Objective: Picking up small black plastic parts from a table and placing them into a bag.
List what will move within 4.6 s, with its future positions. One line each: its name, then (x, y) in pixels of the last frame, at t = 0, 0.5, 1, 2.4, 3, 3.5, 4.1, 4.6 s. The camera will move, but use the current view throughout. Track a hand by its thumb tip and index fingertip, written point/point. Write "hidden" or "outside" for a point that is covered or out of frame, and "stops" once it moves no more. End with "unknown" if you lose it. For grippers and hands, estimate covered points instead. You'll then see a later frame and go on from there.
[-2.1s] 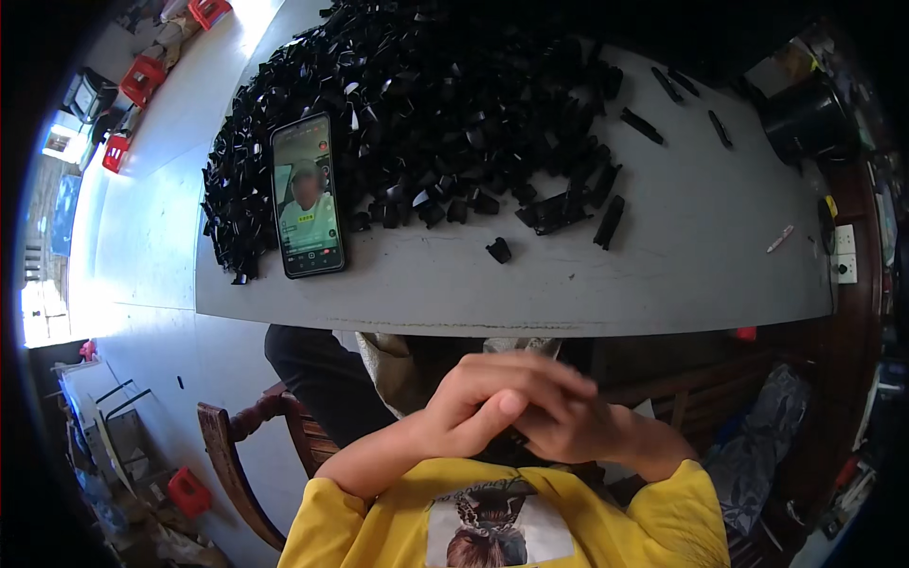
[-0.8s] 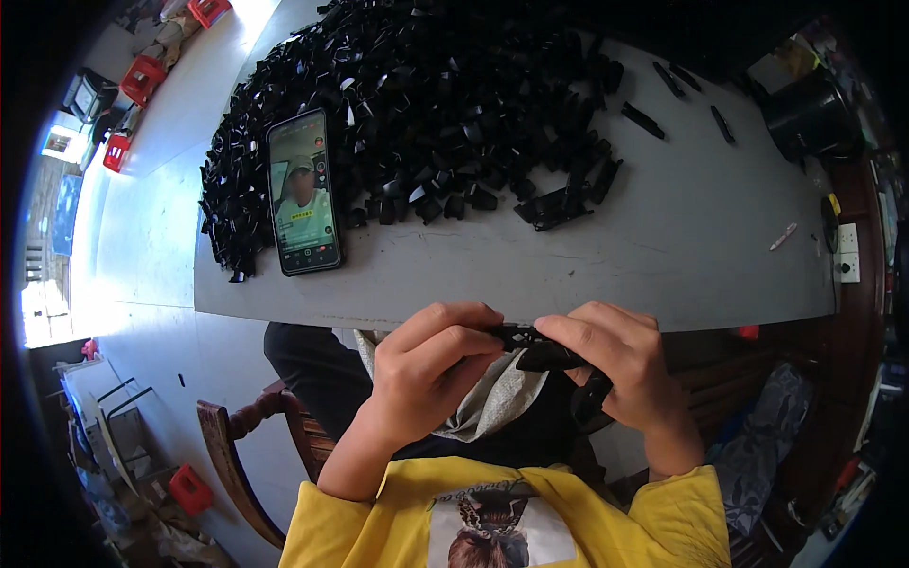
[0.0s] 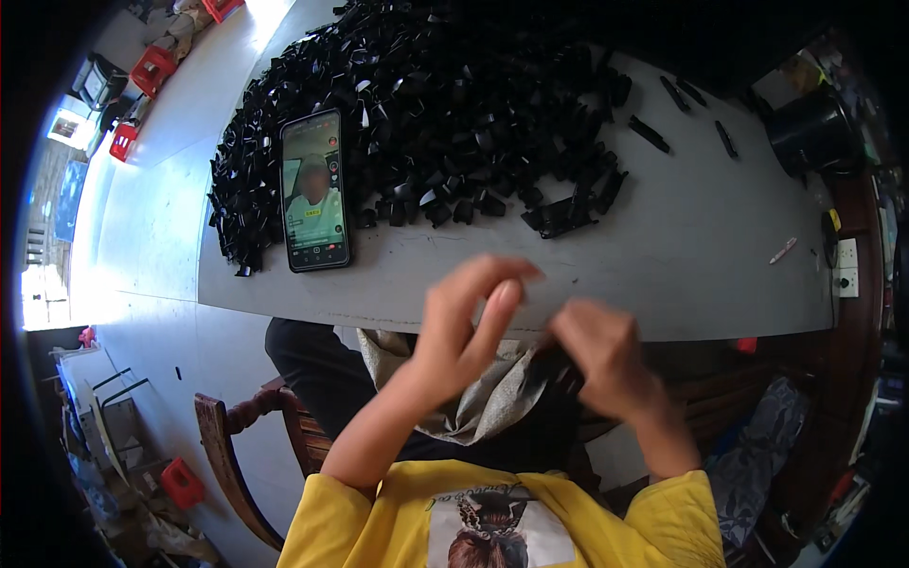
long black plastic clip: hidden (590, 205) (543, 339) (515, 352) hidden hidden hidden hidden
small black plastic cap: (491, 206) (494, 241) (473, 320) (471, 347) hidden hidden hidden hidden
long black plastic clip: (568, 227) (568, 227) (568, 227) (568, 227) (568, 227) (568, 227) (568, 227) (537, 327)
small black plastic cap: hidden hidden (437, 212) (437, 212) (437, 212) (437, 212) (444, 215) (473, 319)
left hand: (517, 286)/(538, 275) (499, 248)/(485, 246) (468, 343)/(466, 330) (467, 367)/(469, 365) (468, 404)/(520, 433) (466, 410)/(521, 438) (446, 234)/(442, 221) (468, 335)/(462, 324)
right hand: (554, 343)/(560, 334) (629, 222)/(608, 190) (544, 354)/(550, 317) (537, 384)/(521, 335) (497, 427)/(491, 429) (477, 450)/(482, 448) (594, 259)/(593, 235) (539, 334)/(547, 301)

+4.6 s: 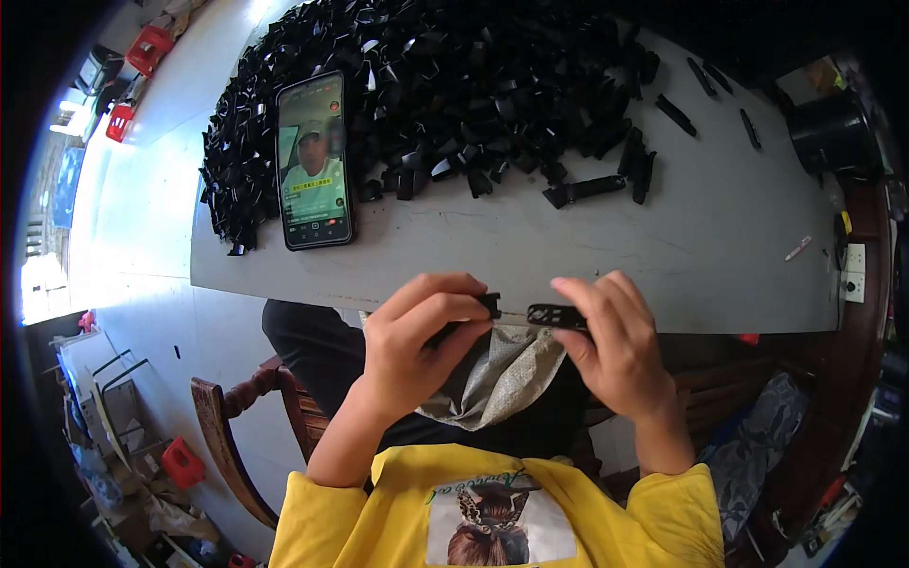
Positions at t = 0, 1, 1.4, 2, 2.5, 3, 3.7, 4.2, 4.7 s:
long black plastic clip: (587, 189) (587, 189) (597, 226) (579, 320) hidden hidden hidden hidden hidden
small black plastic cap: (480, 183) (480, 183) (486, 193) (520, 310) hidden hidden hidden hidden hidden
long black plastic clip: (643, 177) (643, 177) (643, 177) (643, 177) (643, 177) (643, 177) (601, 275) (579, 322) hidden
small black plastic cap: hidden hidden (565, 195) (565, 195) (565, 195) (565, 195) (521, 262) (535, 310) hidden
left hand: (478, 320)/(474, 308) (493, 283)/(516, 273) (469, 218)/(481, 199) (503, 324)/(500, 312) (529, 385)/(556, 387) (562, 260)/(577, 243) (507, 279)/(528, 254) (508, 324)/(516, 316) (554, 363)/(585, 387)
right hand: (555, 321)/(566, 286) (529, 327)/(522, 315) (599, 206)/(595, 180) (573, 337)/(580, 297) (523, 399)/(509, 373) (617, 264)/(611, 241) (604, 297)/(604, 255) (580, 340)/(583, 303) (535, 388)/(529, 377)

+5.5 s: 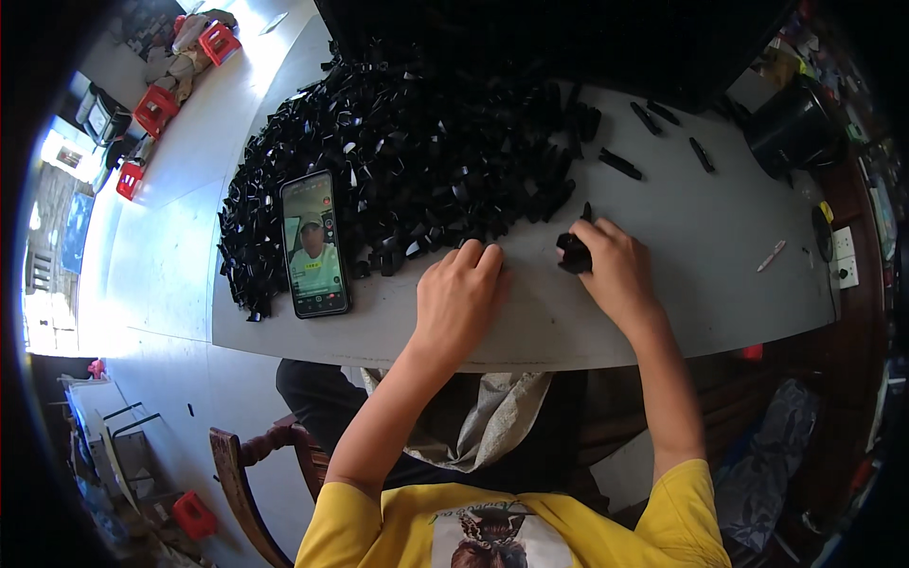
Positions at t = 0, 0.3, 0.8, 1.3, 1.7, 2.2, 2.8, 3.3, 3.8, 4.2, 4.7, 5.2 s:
long black plastic clip: (585, 219) (576, 292) (525, 350) hidden hidden hidden hidden hidden hidden hidden hidden hidden
small black plastic cap: (495, 282) (496, 294) (494, 345) hidden hidden hidden hidden hidden hidden hidden hidden hidden
long black plastic clip: (558, 199) (558, 199) (558, 199) (558, 199) (558, 199) (562, 218) (491, 352) (469, 364) hidden hidden hidden hidden
small black plastic cap: hidden hidden hidden hidden hidden hidden (436, 322) (443, 365) hidden hidden hidden hidden
long black plastic clip: hidden hidden hidden hidden hidden hidden (525, 224) (525, 224) (525, 224) (525, 224) (531, 225) (546, 294)
small black plastic cap: hidden hidden hidden hidden hidden hidden (471, 243) (471, 243) (471, 243) (475, 253) (478, 267) (482, 280)
left hand: (499, 274)/(490, 264) (497, 312)/(492, 301) (487, 362)/(491, 356) (448, 378)/(524, 413) (489, 384)/(530, 384) (466, 280)/(472, 263) (435, 340)/(429, 327) (443, 379)/(435, 373) (418, 404)/(490, 421) (494, 294)/(503, 273) (479, 274)/(486, 255) (482, 297)/(483, 271)
right hand: (574, 257)/(578, 237) (573, 315)/(575, 288) (558, 371)/(541, 334) (511, 428)/(492, 406) (508, 404)/(491, 391) (556, 222)/(562, 203) (528, 356)/(505, 343) (504, 384)/(489, 345) (480, 427)/(460, 415) (552, 290)/(536, 272) (558, 223)/(544, 212) (560, 316)/(557, 279)

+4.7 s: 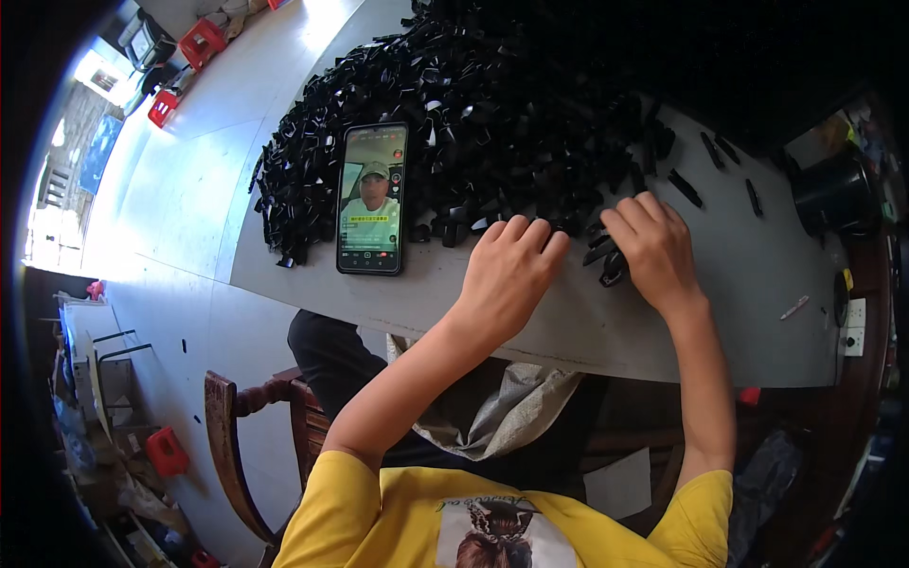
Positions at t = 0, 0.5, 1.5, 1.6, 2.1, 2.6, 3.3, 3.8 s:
long black plastic clip: (602, 227) (614, 298) hidden hidden hidden hidden hidden hidden
long black plastic clip: hidden (654, 233) (654, 233) (654, 233) (654, 233) (656, 228) (555, 353) (555, 361)
small black plastic cap: hidden hidden (540, 247) (540, 247) (540, 247) (516, 275) (511, 349) (514, 354)
left hand: (536, 264)/(549, 247) (541, 288)/(549, 262) (497, 349)/(573, 402) (503, 356)/(575, 408) (532, 292)/(533, 265) (518, 284)/(506, 276) (505, 367)/(502, 356) (510, 379)/(506, 370)
right hand: (622, 232)/(611, 218) (610, 322)/(618, 285) (529, 429)/(518, 407) (525, 432)/(516, 413) (512, 414)/(508, 365) (640, 255)/(647, 246) (566, 366)/(575, 340) (552, 386)/(568, 356)

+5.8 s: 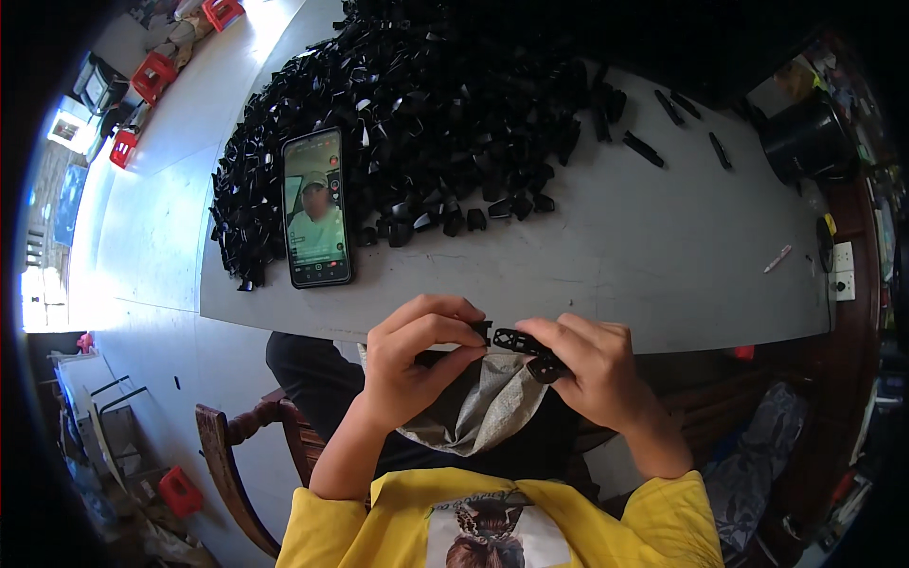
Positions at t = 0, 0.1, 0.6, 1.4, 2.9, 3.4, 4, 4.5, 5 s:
long black plastic clip: hidden hidden hidden hidden hidden hidden (588, 177) (514, 340) (500, 366)
small black plastic cap: hidden hidden hidden hidden hidden hidden hidden (456, 339) (463, 372)
left hand: (471, 349)/(469, 338) (479, 357)/(475, 346) (484, 384)/(527, 382) (472, 262)/(487, 233) (514, 382)/(562, 368) (501, 305)/(513, 282) (441, 242)/(431, 239) (466, 359)/(451, 334) (494, 399)/(472, 352)
right hand: (545, 357)/(526, 323) (544, 358)/(521, 326) (514, 404)/(492, 378) (623, 160)/(633, 157) (525, 408)/(501, 389) (524, 310)/(518, 295) (600, 204)/(606, 188) (533, 355)/(530, 323) (523, 383)/(511, 351)

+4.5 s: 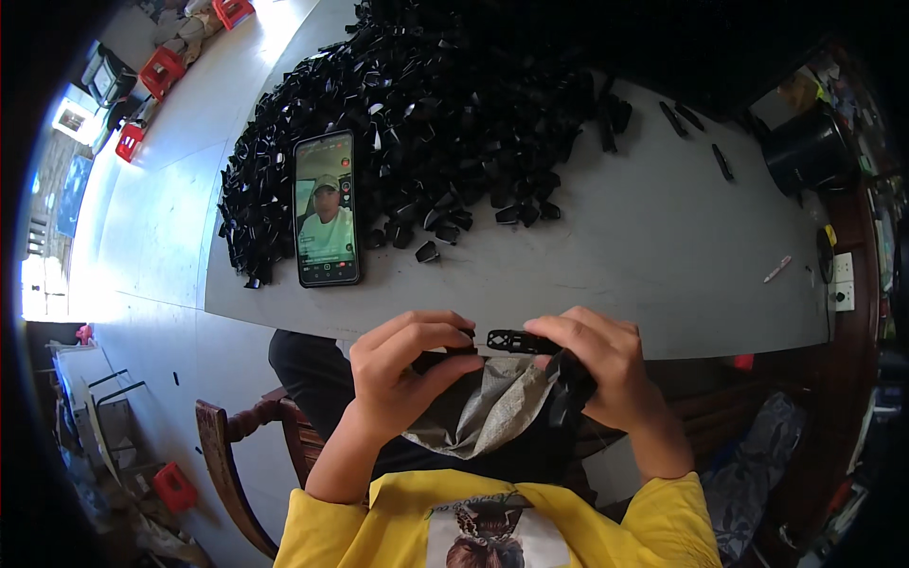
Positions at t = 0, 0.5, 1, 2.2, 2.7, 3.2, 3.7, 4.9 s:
long black plastic clip: (520, 342) (505, 368) hidden hidden hidden hidden hidden hidden
small black plastic cap: (463, 341) (470, 373) hidden hidden hidden hidden hidden hidden
small black plastic cap: (428, 253) (428, 253) (428, 253) (478, 336) hidden hidden hidden hidden
left hand: (472, 361)/(458, 335) (499, 400)/(479, 353) (479, 359)/(524, 356) (478, 352)/(472, 344) (466, 374)/(523, 391) (498, 407)/(491, 347) (443, 292)/(458, 256) (452, 286)/(455, 274)
right hand: (537, 358)/(536, 326) (527, 385)/(516, 353) (501, 399)/(484, 382) (545, 357)/(534, 319) (513, 409)/(500, 393) (478, 430)/(473, 369) (567, 115)/(558, 99) (591, 310)/(579, 302)

